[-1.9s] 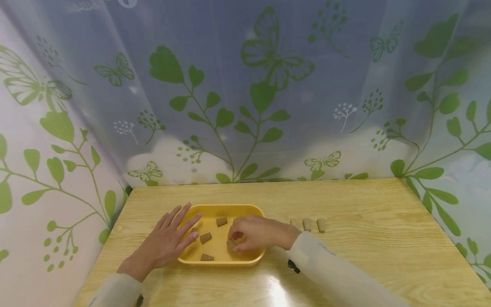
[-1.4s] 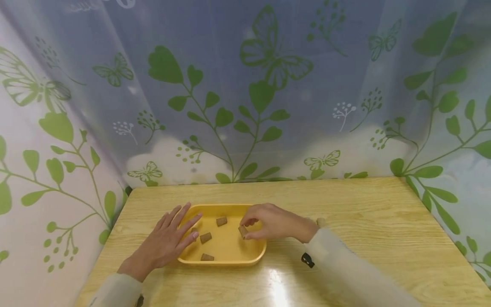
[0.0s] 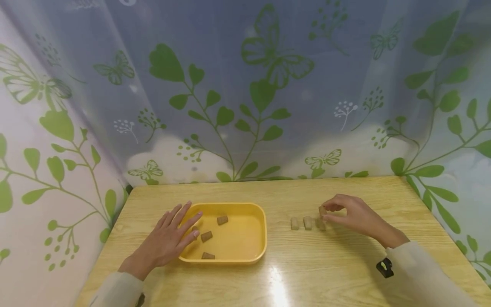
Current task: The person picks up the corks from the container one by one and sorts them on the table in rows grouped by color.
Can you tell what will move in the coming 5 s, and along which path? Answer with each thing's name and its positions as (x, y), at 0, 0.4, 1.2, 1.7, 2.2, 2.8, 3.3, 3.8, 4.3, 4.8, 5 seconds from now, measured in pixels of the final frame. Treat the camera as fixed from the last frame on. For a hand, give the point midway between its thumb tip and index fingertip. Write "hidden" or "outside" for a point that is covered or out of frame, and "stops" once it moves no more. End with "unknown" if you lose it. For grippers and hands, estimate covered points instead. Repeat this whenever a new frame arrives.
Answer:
brown cork: (322, 211) (332, 219) (337, 223) stops
right hand: (318, 209) (328, 214) (332, 220) (330, 220) (331, 219) (318, 208) (291, 205) (267, 207) (250, 211) (233, 216) (228, 219)

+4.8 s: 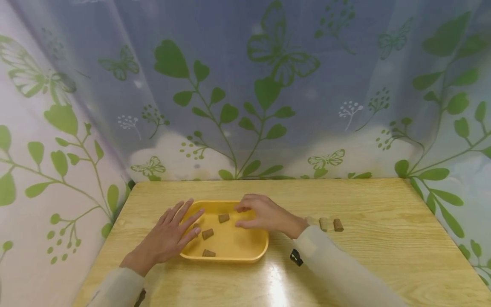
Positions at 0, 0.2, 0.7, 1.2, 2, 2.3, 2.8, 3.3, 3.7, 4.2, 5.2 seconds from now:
brown cork: (207, 234) (207, 234) (207, 234) (207, 234) (207, 233) (207, 235) (207, 242) (218, 239) (227, 231) (244, 224) (277, 217)
right hand: (235, 215) (229, 218) (220, 223) (212, 222) (209, 232) (209, 233) (211, 237) (222, 236) (230, 228) (246, 222) (279, 216)

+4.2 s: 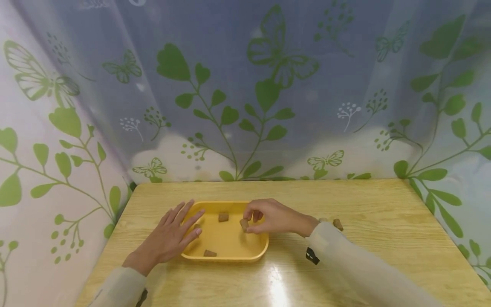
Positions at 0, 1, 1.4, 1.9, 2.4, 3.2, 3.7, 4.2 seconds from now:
brown cork: (245, 224) (277, 217) (289, 224) (297, 234) (300, 245) stops
right hand: (247, 222) (279, 216) (289, 222) (297, 234) (299, 241) stops

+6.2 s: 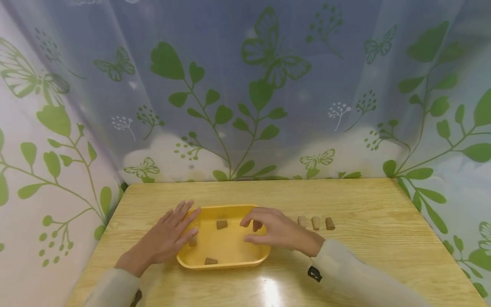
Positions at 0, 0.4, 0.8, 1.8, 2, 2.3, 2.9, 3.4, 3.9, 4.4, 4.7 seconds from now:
brown cork: (211, 261) (211, 261) (211, 261) (209, 254) (208, 254) (210, 253) (218, 249) (231, 239) (241, 227) (260, 222) (271, 220)
right hand: (243, 230) (228, 238) (218, 243) (211, 254) (211, 255) (211, 254) (218, 250) (229, 241) (240, 230) (258, 223) (270, 221)

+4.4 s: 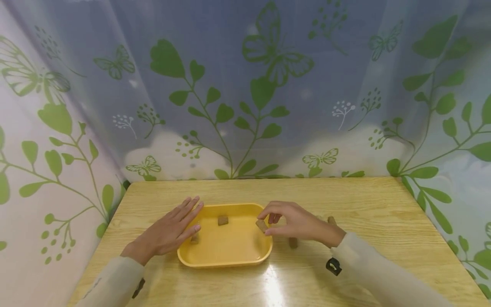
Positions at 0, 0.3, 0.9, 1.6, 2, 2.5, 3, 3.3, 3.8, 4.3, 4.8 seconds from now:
brown cork: (262, 226) (274, 223) (292, 223) (307, 230) (308, 237) stops
right hand: (260, 223) (272, 220) (290, 220) (304, 228) (305, 234) (303, 237) (303, 236) (303, 236) (303, 236) (304, 233) (302, 222)

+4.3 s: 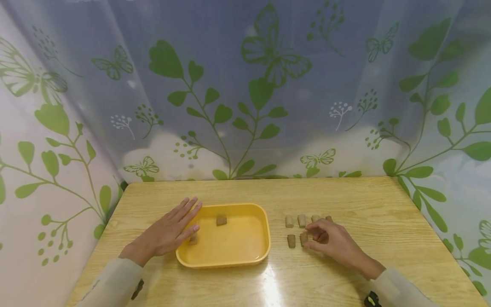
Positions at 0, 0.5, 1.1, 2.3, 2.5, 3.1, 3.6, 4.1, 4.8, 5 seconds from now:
brown cork: (222, 221) (222, 221) (222, 221) (222, 221) (222, 221) (222, 221) (222, 221) (225, 227) (227, 233) (227, 235)
right hand: (302, 232) (300, 222) (271, 219) (233, 217) (229, 218) (223, 220) (221, 221) (224, 225) (225, 230) (225, 232)

